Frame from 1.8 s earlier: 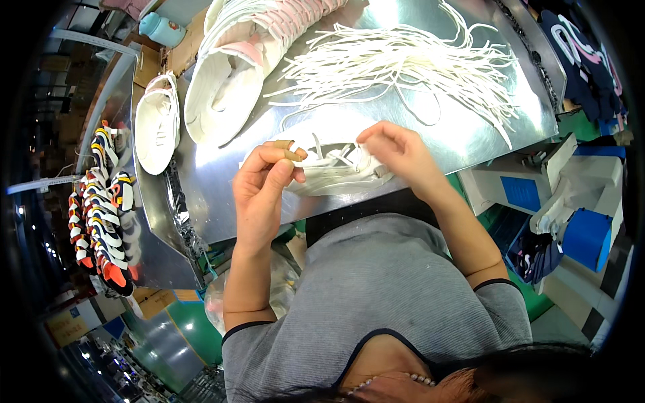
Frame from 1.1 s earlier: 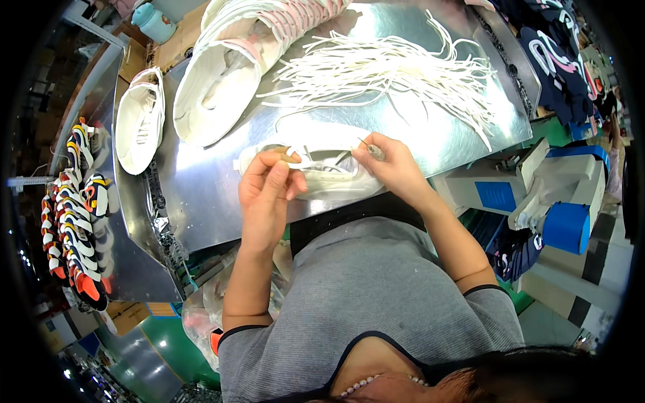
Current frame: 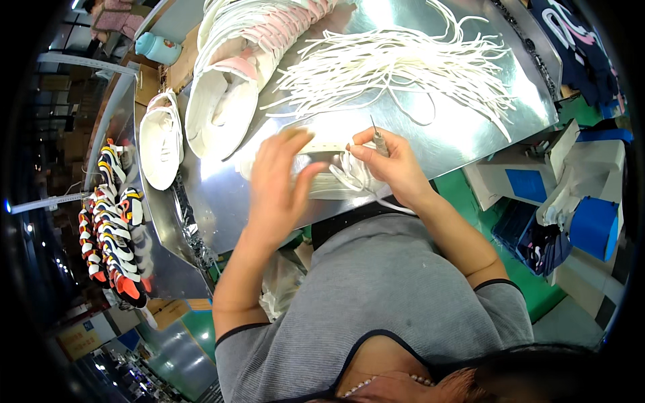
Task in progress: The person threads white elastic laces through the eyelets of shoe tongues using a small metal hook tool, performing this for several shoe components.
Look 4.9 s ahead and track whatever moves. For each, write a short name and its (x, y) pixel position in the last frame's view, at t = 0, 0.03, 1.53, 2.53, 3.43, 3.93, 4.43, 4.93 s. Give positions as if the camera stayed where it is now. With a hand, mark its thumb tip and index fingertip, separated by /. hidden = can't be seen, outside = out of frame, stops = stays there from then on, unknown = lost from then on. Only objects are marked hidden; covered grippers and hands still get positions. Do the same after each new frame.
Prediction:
white shoe upper: (322, 166) (319, 165) (324, 175) (322, 171) (325, 159) (331, 163) (327, 169) (323, 190)
white elastic lace: (353, 176) (351, 174) hidden (317, 166) (344, 167) (356, 174) (362, 192) (351, 185)
small metal hook tool: (379, 141) (377, 141) hidden (345, 123) (351, 176) (382, 178) (361, 166) (345, 152)
left hand: (321, 168)/(314, 150) (313, 174)/(304, 154) (337, 179)/(340, 179) (248, 212)/(237, 199) (340, 186)/(331, 176) (348, 194)/(333, 184) (354, 201)/(340, 195) (344, 178)/(322, 163)
right hand: (351, 154)/(349, 153) (350, 153)/(349, 152) (341, 173)/(347, 168) (344, 128)/(347, 113) (359, 182)/(362, 177) (379, 177)/(382, 170) (352, 178)/(343, 167) (335, 164)/(333, 158)

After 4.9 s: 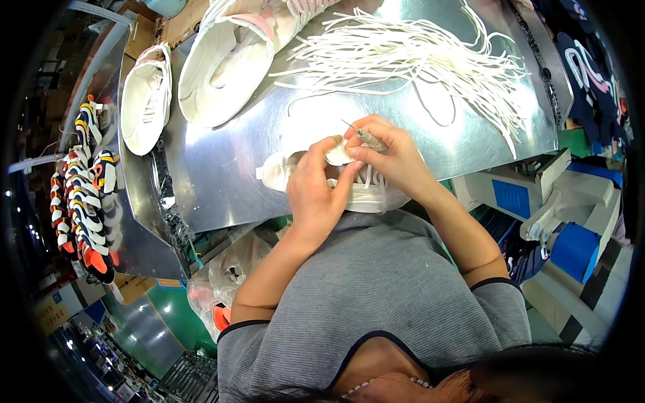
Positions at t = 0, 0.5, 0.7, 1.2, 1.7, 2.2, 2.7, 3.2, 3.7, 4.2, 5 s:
white shoe upper: (335, 173) (347, 167) (348, 166) (353, 153) (360, 141) (362, 112) (345, 128) (344, 130) (344, 130) (350, 140) (357, 140)
white elastic lace: (367, 173) (374, 179) (368, 181) (380, 163) (380, 146) (387, 123) (375, 137) (376, 127) (374, 131) (383, 148) (392, 149)
small metal hook tool: (366, 137) (375, 158) (383, 154) (402, 144) (396, 167) (417, 147) (401, 167) (398, 112) (402, 161) (393, 166) (406, 166)
left hand: (358, 164)/(337, 144) (355, 169)/(337, 148) (350, 174)/(340, 154) (345, 155)/(331, 129) (370, 170)/(370, 155) (376, 154)/(370, 148) (357, 152)/(355, 134) (371, 155)/(358, 138) (370, 153)/(356, 142) (372, 166)/(361, 155) (373, 166)/(368, 152)
right hand: (353, 148)/(351, 141) (377, 167)/(385, 164) (373, 173)/(379, 166) (398, 151)/(400, 144) (389, 175)/(399, 163) (400, 146)/(399, 137) (385, 174)/(380, 165) (380, 112)/(381, 108) (398, 163)/(402, 160) (386, 166)/(389, 160) (408, 171)/(402, 163)

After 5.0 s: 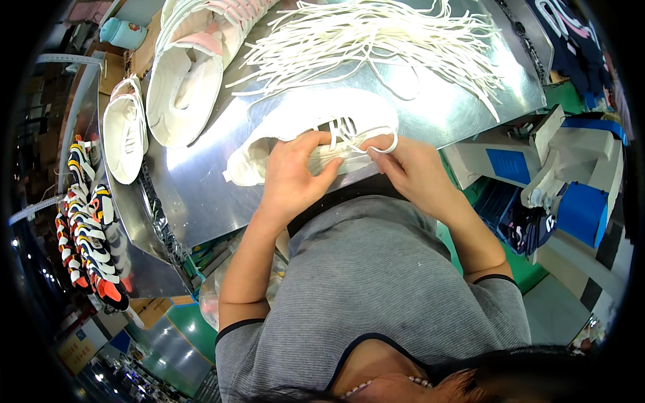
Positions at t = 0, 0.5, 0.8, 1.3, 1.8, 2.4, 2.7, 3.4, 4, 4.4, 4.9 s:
white shoe upper: (316, 133) (316, 132) (316, 132) (318, 133) (317, 133) (320, 151) (312, 152) (317, 159) (324, 159) (311, 168) (307, 162)
white elastic lace: (353, 136) (353, 136) (355, 133) (353, 140) (352, 140) (353, 164) (343, 175) (354, 169) (357, 161) (341, 166) (344, 166)
small metal hook tool: (371, 150) (366, 151) (382, 143) (377, 168) (372, 160) (407, 166) (397, 155) (369, 123) (404, 94) (346, 122) (364, 145)
left hand: (338, 156)/(330, 144) (346, 154)/(334, 147) (342, 154)/(331, 147) (341, 156)/(330, 150) (341, 156)/(330, 150) (337, 178)/(332, 174) (331, 181)/(333, 182) (337, 188)/(338, 185) (344, 189)/(342, 181) (330, 169)/(300, 140) (329, 160)/(306, 137)
right hand: (374, 156)/(367, 149) (370, 150)/(366, 151) (371, 147)/(369, 144) (370, 173)/(371, 159) (366, 166)/(371, 155) (392, 177)/(399, 161) (355, 168)/(344, 160) (350, 139)/(344, 127) (373, 111)/(368, 99) (328, 143)/(329, 134) (357, 150)/(360, 144)

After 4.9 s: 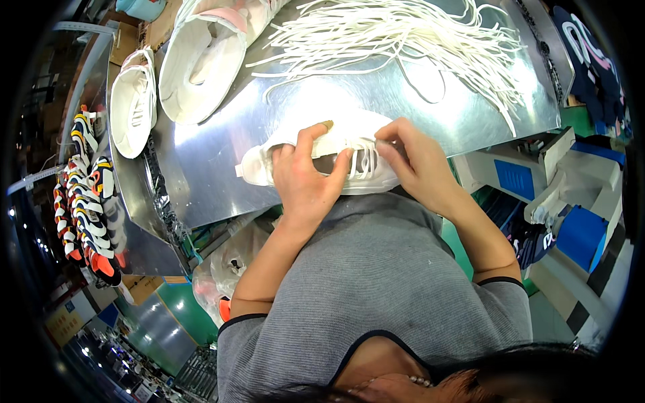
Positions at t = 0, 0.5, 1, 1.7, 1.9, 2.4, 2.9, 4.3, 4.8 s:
white shoe upper: (324, 153) (331, 154) (331, 155) (333, 152) (332, 153) (335, 151) (337, 143) stops
small metal hook tool: (385, 142) (378, 146) (371, 151) (365, 153) (367, 151) (372, 147) hidden hidden (374, 137)
left hand: (347, 153)/(326, 128) (342, 161)/(338, 136) (336, 157)/(324, 131) (338, 160)/(332, 133) (334, 154)/(324, 127) (337, 153)/(325, 125) (337, 151)/(334, 122) (338, 150)/(336, 120) (338, 147)/(327, 117)
right hand: (377, 146)/(380, 141) (352, 161)/(354, 149) (374, 155)/(381, 149) (368, 163)/(375, 154) (361, 157)/(367, 153) (375, 154)/(382, 150) (351, 153)/(355, 145) (355, 154)/(357, 143) (368, 145)/(368, 134)

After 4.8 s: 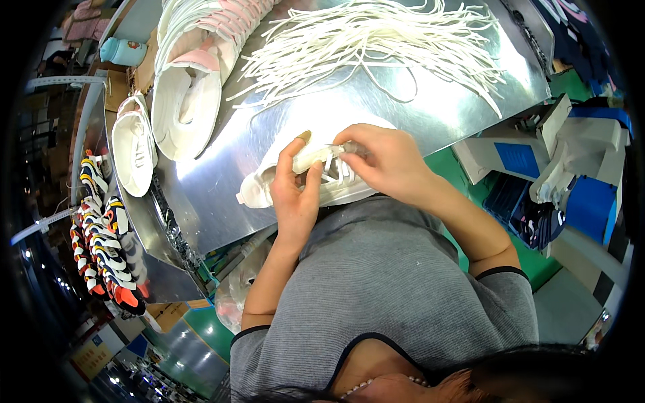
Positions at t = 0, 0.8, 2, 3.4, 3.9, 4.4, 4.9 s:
white shoe upper: (319, 161) (315, 167) (322, 159) (330, 145) (321, 150) (313, 155) (310, 151)
white elastic lace: (338, 167) (345, 168) (338, 170) (334, 157) (337, 154) (332, 143) (329, 138)
small metal hook tool: (349, 148) (348, 138) (338, 148) (363, 242) (391, 180) (354, 152) (360, 169)
left hand: (319, 163)/(304, 136) (336, 159)/(311, 141) (330, 163)/(316, 140) (312, 136)/(306, 121) (320, 185)/(301, 147) (323, 179)/(312, 160) (324, 170)/(308, 163)
right hand: (344, 157)/(343, 147) (337, 147)/(337, 145) (344, 160)/(350, 152) (346, 244)/(335, 252) (367, 186)/(362, 177) (334, 159)/(337, 154) (351, 176)/(359, 169)

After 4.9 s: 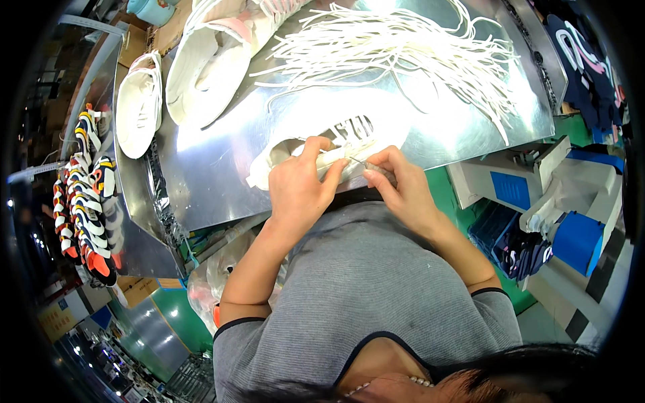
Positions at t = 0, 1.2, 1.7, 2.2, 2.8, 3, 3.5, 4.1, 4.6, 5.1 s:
white shoe upper: (329, 141) (340, 146) (340, 159) (335, 158) (344, 159) (345, 157) (342, 157) (357, 149) (352, 133) (120, 146)
white elastic lace: (351, 132) (355, 136) (364, 155) (350, 153) (369, 158) (374, 154) (368, 159) (369, 158) (355, 130) (128, 122)
small metal hook tool: (375, 168) hidden (385, 121) (369, 129) (396, 142) (404, 136) (383, 177) (420, 121) (427, 121) (360, 129)
left hand: (339, 163)/(325, 152) (343, 179)/(346, 162) (334, 195)/(330, 182) (335, 156)/(330, 155) (340, 150)/(332, 157) (342, 148)/(333, 153) (347, 153)/(335, 152) (337, 143)/(330, 138) (318, 155)/(329, 137) (138, 149)/(136, 136)
right hand: (366, 173)/(373, 168) (348, 168)/(359, 164) (375, 124)/(375, 118) (357, 135)/(361, 130) (380, 150)/(383, 146) (381, 143)/(381, 138) (382, 180)/(375, 172) (400, 126)/(410, 123) (399, 120)/(413, 124) (338, 138)/(351, 141)

